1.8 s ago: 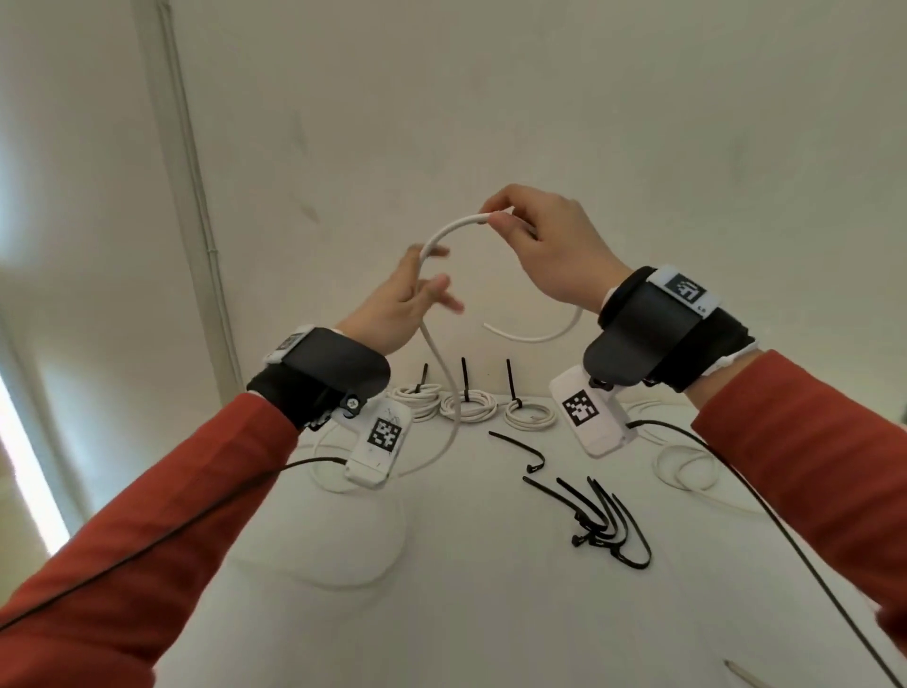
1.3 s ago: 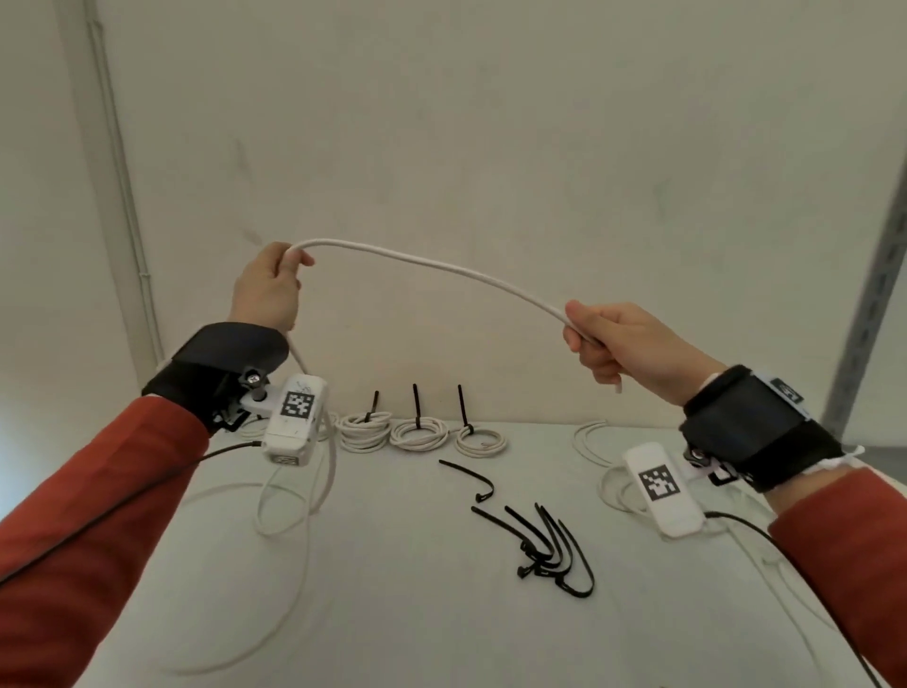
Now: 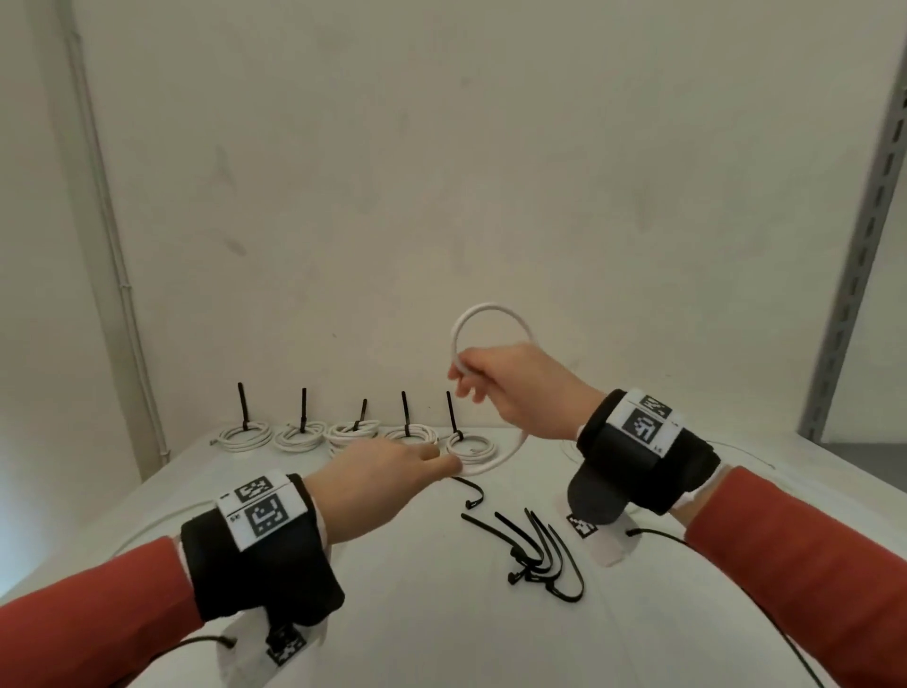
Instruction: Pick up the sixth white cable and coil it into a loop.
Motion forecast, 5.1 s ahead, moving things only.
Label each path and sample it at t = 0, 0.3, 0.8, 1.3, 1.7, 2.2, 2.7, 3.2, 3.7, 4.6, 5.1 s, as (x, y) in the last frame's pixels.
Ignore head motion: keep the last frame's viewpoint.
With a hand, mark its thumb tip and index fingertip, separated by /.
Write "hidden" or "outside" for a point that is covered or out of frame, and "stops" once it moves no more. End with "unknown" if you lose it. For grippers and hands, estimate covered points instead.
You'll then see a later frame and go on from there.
white cable: (489, 465) (447, 442) (451, 332) (452, 352) (469, 424) (400, 421) (436, 300) (484, 350) (470, 347) (455, 321) (544, 285)
left hand: (401, 465)/(458, 461) (371, 421)/(428, 411) (405, 353)/(406, 375) (362, 410)/(352, 425) (395, 453)/(388, 449) (350, 395)/(342, 393) (305, 341)/(312, 365) (368, 436)/(355, 438) (380, 439)/(364, 440) (320, 360)/(323, 386) (315, 450)/(324, 428)
right hand: (472, 377)/(455, 382) (476, 426)/(492, 440) (525, 318)/(547, 367) (612, 244)/(606, 236) (451, 303)/(448, 313) (389, 448)/(449, 468) (531, 279)/(554, 336) (595, 257)/(596, 270) (438, 363)/(440, 386) (511, 292)/(537, 349) (634, 268)/(635, 293)

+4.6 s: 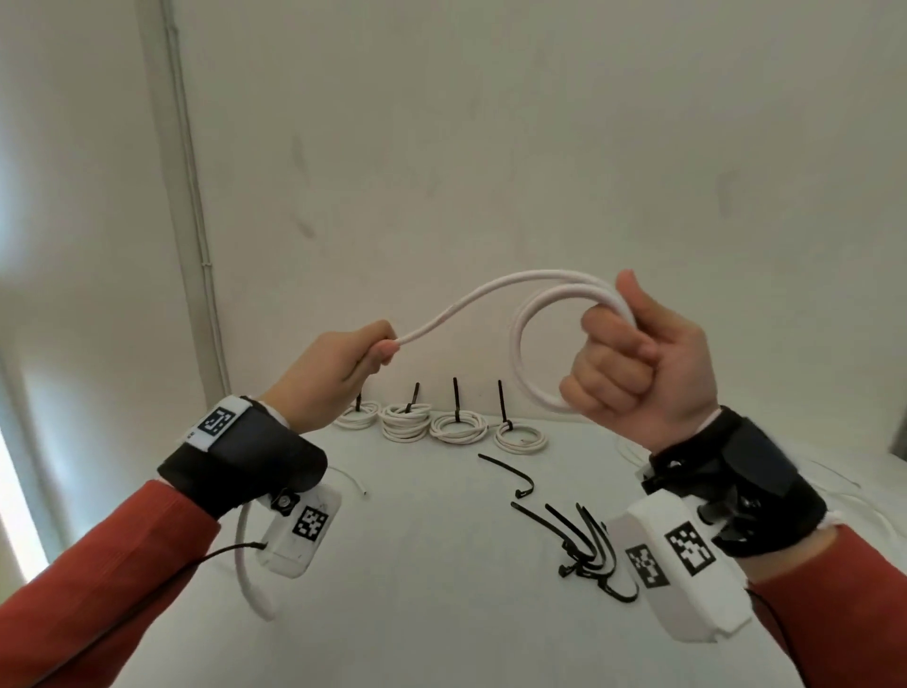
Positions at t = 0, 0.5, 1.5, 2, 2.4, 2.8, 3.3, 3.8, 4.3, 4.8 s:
white cable: (531, 305) (625, 272) (601, 326) (511, 369) (504, 392) (566, 324) (662, 276) (622, 328) (521, 399) (496, 451)
left hand: (394, 338)/(395, 364) (380, 426)/(389, 405) (428, 454)/(437, 437) (408, 385)/(402, 382) (404, 342)/(409, 354) (378, 350)/(399, 362) (414, 406)/(421, 386) (396, 427)/(436, 406) (397, 352)/(399, 348) (406, 372)/(389, 375)
right hand: (594, 277)/(621, 337) (730, 256)/(732, 282) (637, 255)/(625, 271) (478, 401)/(497, 432) (523, 344)/(545, 428) (628, 290)/(633, 347) (780, 267)/(772, 284) (619, 289)/(607, 312) (479, 426)/(508, 455) (495, 412)/(524, 471)

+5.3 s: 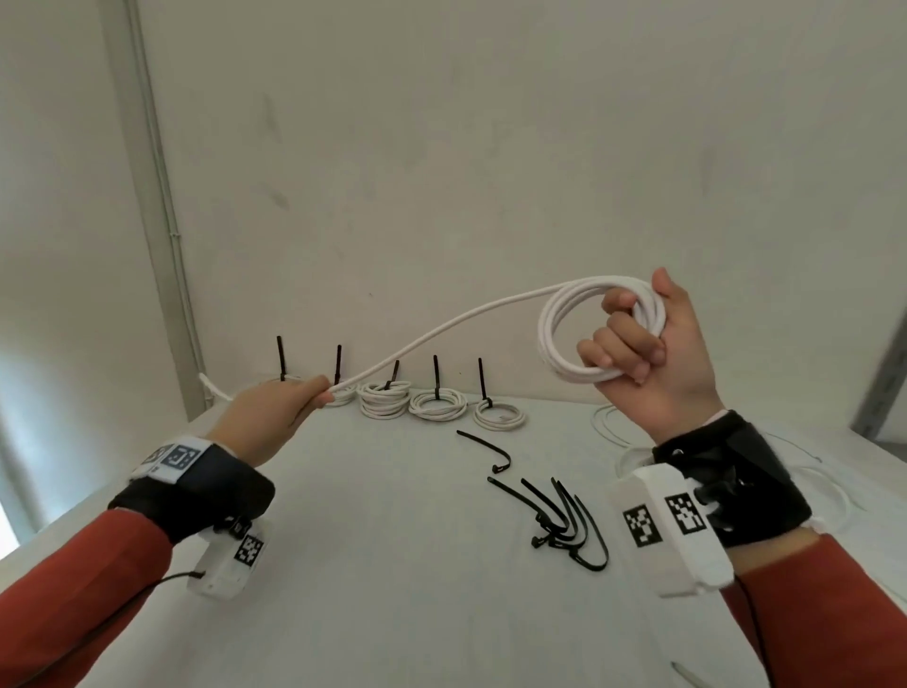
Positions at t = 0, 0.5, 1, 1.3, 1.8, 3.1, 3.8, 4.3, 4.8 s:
white cable: (588, 326) (617, 339) (596, 368) (606, 343) (610, 377) (414, 397) (444, 399) (439, 416) (446, 428)
left hand: (331, 397)/(316, 404) (342, 427)/(352, 413) (301, 388)/(320, 379) (286, 392)/(287, 391) (312, 355)/(321, 341) (415, 384)/(426, 372) (441, 377)/(443, 390) (441, 351)/(431, 397) (435, 350)/(429, 395)
right hand: (649, 270)/(628, 305) (652, 291)/(646, 307) (603, 319)/(595, 335) (664, 286)/(646, 302) (573, 359)/(560, 380) (407, 387)/(409, 386) (472, 348)/(457, 363) (471, 364)/(450, 396) (450, 379)/(449, 423)

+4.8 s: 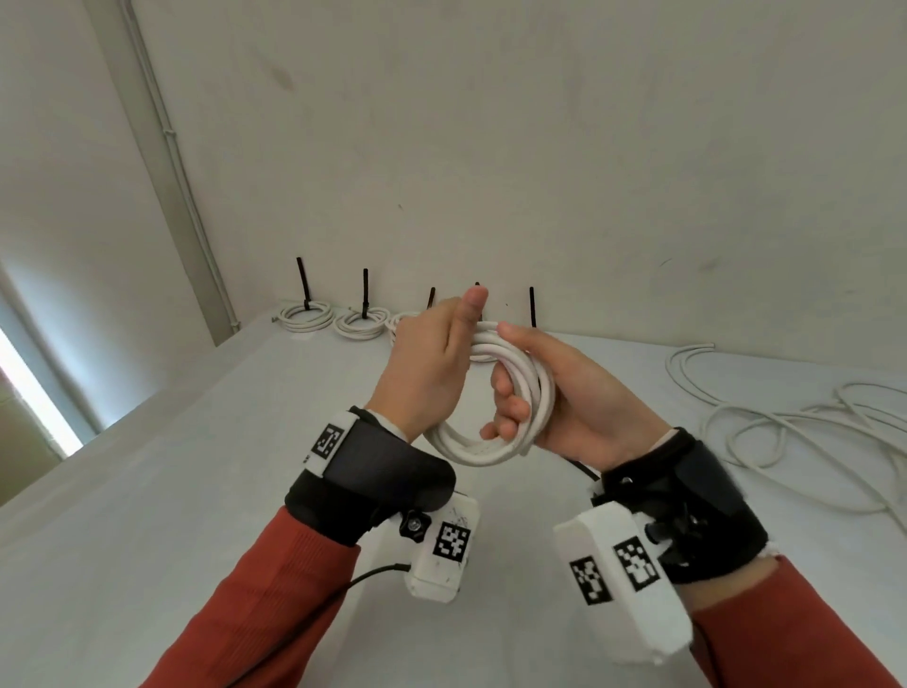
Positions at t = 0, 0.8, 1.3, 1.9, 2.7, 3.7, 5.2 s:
white cable: (489, 393) (533, 350) (511, 349) (437, 282) (474, 292) (507, 355) (538, 386)
left hand: (477, 283)/(467, 346) (531, 313)/(521, 334) (506, 300)/(489, 351) (400, 263)/(420, 272) (443, 276)/(459, 291) (503, 328)/(498, 332) (508, 327)/(532, 380)
right hand: (497, 325)/(494, 389) (587, 283)/(568, 342) (586, 269)/(535, 347) (454, 397)/(455, 372) (501, 337)/(487, 324) (531, 321)/(524, 315) (560, 298)/(569, 331)

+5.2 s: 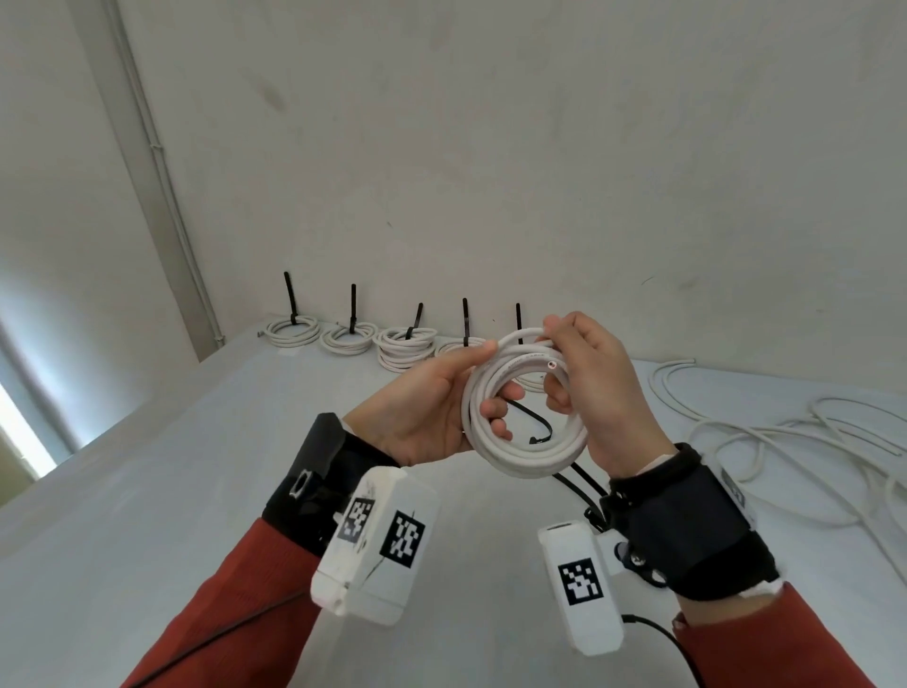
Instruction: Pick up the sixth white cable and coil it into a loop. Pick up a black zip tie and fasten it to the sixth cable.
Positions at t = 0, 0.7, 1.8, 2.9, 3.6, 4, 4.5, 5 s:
white cable: (524, 404) (521, 390) (504, 382) (485, 349) (496, 388) (501, 400) (490, 419) (483, 405)
left hand: (495, 346)/(518, 398) (487, 340)/(516, 325) (466, 326)/(492, 332) (444, 313)/(461, 309) (467, 300)/(475, 341) (476, 329)/(470, 358) (474, 352)/(466, 373) (462, 345)/(461, 362)
right hand: (546, 318)/(554, 350) (551, 337)/(542, 322) (536, 342)/(535, 317) (508, 351)/(501, 339) (517, 337)/(534, 347) (517, 356)/(526, 360) (589, 465)/(585, 461) (562, 448)/(569, 458)

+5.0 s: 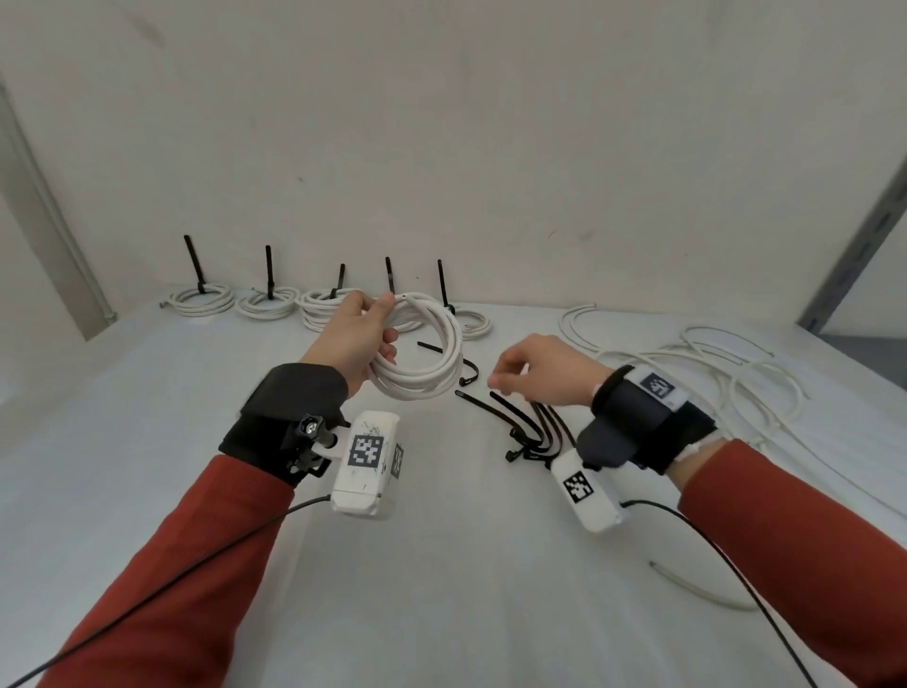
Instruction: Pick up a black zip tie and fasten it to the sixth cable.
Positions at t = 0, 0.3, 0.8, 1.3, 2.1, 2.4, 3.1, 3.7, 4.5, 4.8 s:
white cable: (414, 346) (399, 340) (372, 328) (399, 312) (456, 339) (453, 336) (451, 332) (453, 327) (447, 330) (444, 331)
black zip tie: (466, 362) (460, 366) (460, 281) (409, 301) (470, 283) (464, 275) (459, 271) (461, 265) (459, 270) (463, 275)
left hand: (390, 290)/(391, 307) (381, 275)/(374, 298) (355, 267)/(338, 297) (393, 251)/(378, 273) (472, 290)/(438, 299) (460, 287)/(432, 294) (450, 287)/(420, 290) (455, 279)/(424, 285) (452, 284)/(427, 291) (452, 290)/(430, 292)
right hand: (488, 377)/(494, 387) (470, 388)/(460, 379) (488, 275)/(487, 261) (427, 313)/(425, 298) (466, 252)/(467, 252) (493, 231)/(489, 243) (470, 262)/(472, 253) (476, 258)/(474, 245) (463, 239)/(467, 243) (474, 252)/(467, 259)

